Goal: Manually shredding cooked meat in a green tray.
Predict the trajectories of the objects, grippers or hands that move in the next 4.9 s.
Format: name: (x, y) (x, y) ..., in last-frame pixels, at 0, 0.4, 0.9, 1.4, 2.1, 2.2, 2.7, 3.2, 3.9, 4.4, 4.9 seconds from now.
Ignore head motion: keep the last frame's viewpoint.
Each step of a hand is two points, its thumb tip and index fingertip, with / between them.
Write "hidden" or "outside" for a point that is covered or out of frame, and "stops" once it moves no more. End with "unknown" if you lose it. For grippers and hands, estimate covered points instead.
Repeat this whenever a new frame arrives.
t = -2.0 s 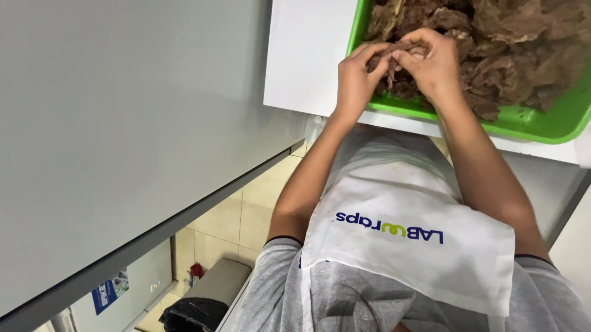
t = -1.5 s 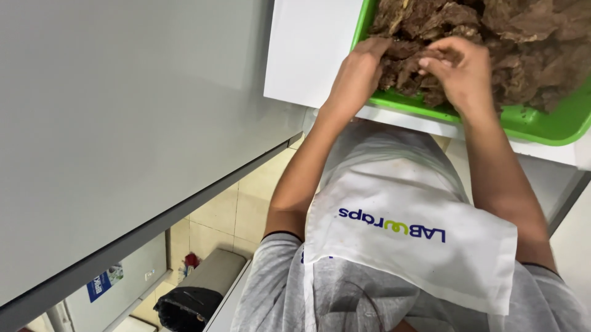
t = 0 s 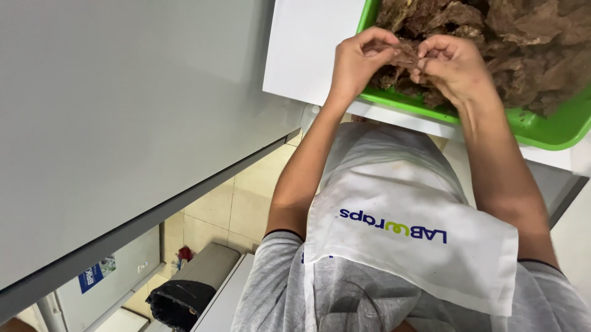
piece of cooked brown meat: (404, 54) (400, 54) (401, 57) (403, 52) (438, 63) (424, 61) (379, 58) (385, 56) (398, 52) (377, 45) (412, 37)
left hand: (392, 48)/(394, 40) (393, 49)/(392, 41) (396, 65)/(397, 45) (380, 62)/(385, 46) (435, 57)/(434, 52) (424, 51)/(419, 48) (371, 34)/(381, 48) (381, 23)/(383, 54) (376, 22)/(371, 56) (364, 8)/(368, 44) (416, 41)/(408, 29)
right hand: (421, 63)/(422, 56) (396, 60)/(402, 45) (408, 60)/(409, 47) (421, 66)/(420, 53) (444, 61)/(447, 48) (434, 50)/(437, 40) outside (388, 49)/(394, 43) (467, 37)/(462, 41) (393, 61)/(400, 42) (421, 40)/(426, 35)

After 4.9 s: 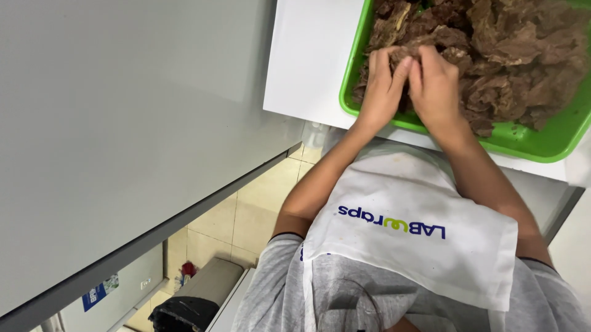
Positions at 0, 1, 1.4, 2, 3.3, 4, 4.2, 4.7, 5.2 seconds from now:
piece of cooked brown meat: (403, 55) (372, 42) (357, 51) (383, 64) (380, 53) (409, 64) (416, 69) (415, 74) (435, 71)
left hand: (406, 59)/(399, 47) (373, 51)/(380, 48) (357, 55)/(364, 45) (391, 71)/(378, 64) (391, 62)/(379, 51) (398, 62)/(397, 51) (404, 61)/(404, 46) (414, 70)/(414, 58) (411, 71)/(415, 59)
right hand: (411, 58)/(416, 53) (439, 60)/(452, 35) (474, 59)/(474, 58) (400, 72)/(407, 66) (420, 76)/(421, 72) (413, 70)/(416, 64) (419, 77)/(421, 71) (422, 66)/(431, 61) (443, 72)/(452, 66)

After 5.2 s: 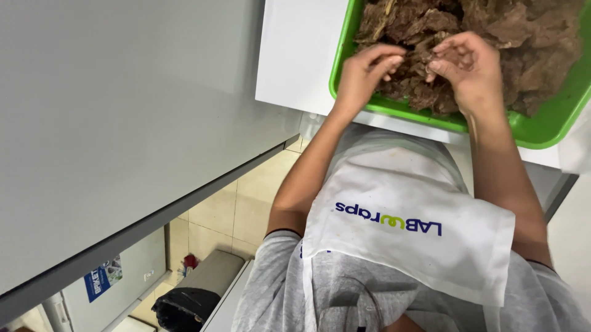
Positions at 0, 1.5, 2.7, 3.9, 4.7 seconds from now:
piece of cooked brown meat: (425, 61) (435, 54) (405, 53) (394, 65) (391, 68)
left hand: (400, 61)/(405, 49) (390, 47)/(387, 62) (400, 58)/(400, 48) (396, 68)/(393, 60) (393, 73)/(391, 63)
right hand: (433, 61)/(442, 55) (449, 51)/(446, 51) (409, 39)/(418, 42) (410, 146)/(417, 66) (492, 157)/(499, 147)

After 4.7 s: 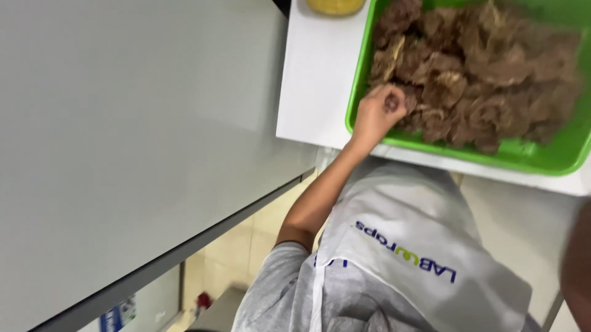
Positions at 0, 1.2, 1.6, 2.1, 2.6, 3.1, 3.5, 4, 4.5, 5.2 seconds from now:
piece of cooked brown meat: (401, 101) (399, 103) (400, 99) (405, 105) (409, 106) (412, 107) (414, 109) (406, 109) (417, 110) (417, 110)
left hand: (403, 106)/(400, 98) (401, 105)/(402, 95) (395, 95)/(397, 87) (398, 91)/(397, 90) (392, 107)/(395, 99) (403, 110)/(399, 105) (412, 116)/(416, 100) (396, 103)/(407, 94) (397, 113)/(403, 99) (413, 121)/(414, 108)
right hand: (505, 175)/(511, 166) (404, 108)/(415, 102) (406, 111)/(418, 108) (412, 118)/(422, 116) (423, 113)/(434, 113) (420, 115)/(431, 112) (416, 115)/(425, 109) (419, 111)/(422, 112) (442, 120)/(440, 116) (432, 113)/(431, 111)

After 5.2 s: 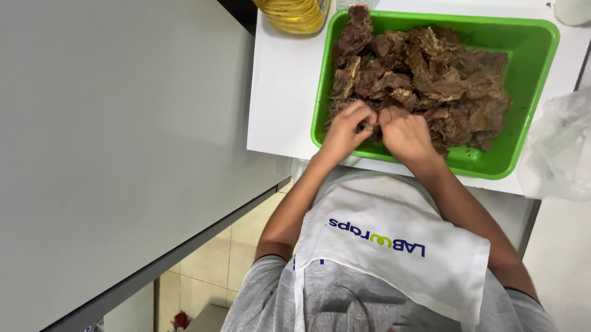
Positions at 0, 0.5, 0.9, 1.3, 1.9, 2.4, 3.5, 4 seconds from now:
piece of cooked brown meat: (374, 121) (369, 117) (376, 119) (378, 116) (378, 118) (398, 108) (387, 118) (377, 112)
left hand: (371, 131)/(370, 120) (372, 124)/(370, 111) (376, 123)/(372, 116) (369, 126)/(361, 123) (367, 123)/(368, 115) (356, 125)/(350, 120) (359, 112)/(361, 104) (364, 112)/(368, 105)
right hand: (388, 123)/(388, 121) (376, 124)/(377, 118) (381, 118)/(382, 117) (390, 110)/(388, 110) (383, 112)/(379, 119) (410, 106)/(404, 107) (396, 113)/(398, 120) (387, 109)/(390, 111)

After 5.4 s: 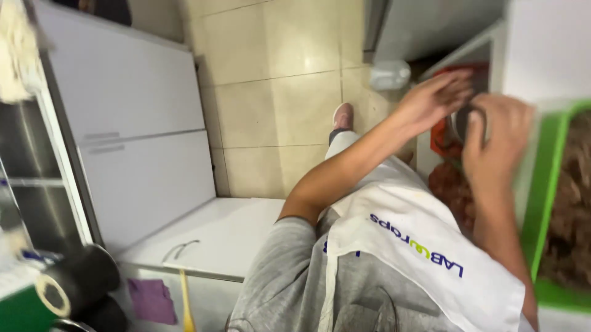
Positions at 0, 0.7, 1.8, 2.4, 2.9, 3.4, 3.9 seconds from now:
left hand: (446, 76)/(463, 76) (192, 87)/(194, 85) outside outside (492, 63)/(475, 73) (486, 71)/(488, 87) (470, 78)/(486, 81)
right hand: (473, 115)/(476, 110) outside outside (266, 29)/(269, 24) (327, 134)/(333, 133) (433, 141)/(441, 140) (478, 109)/(487, 97)

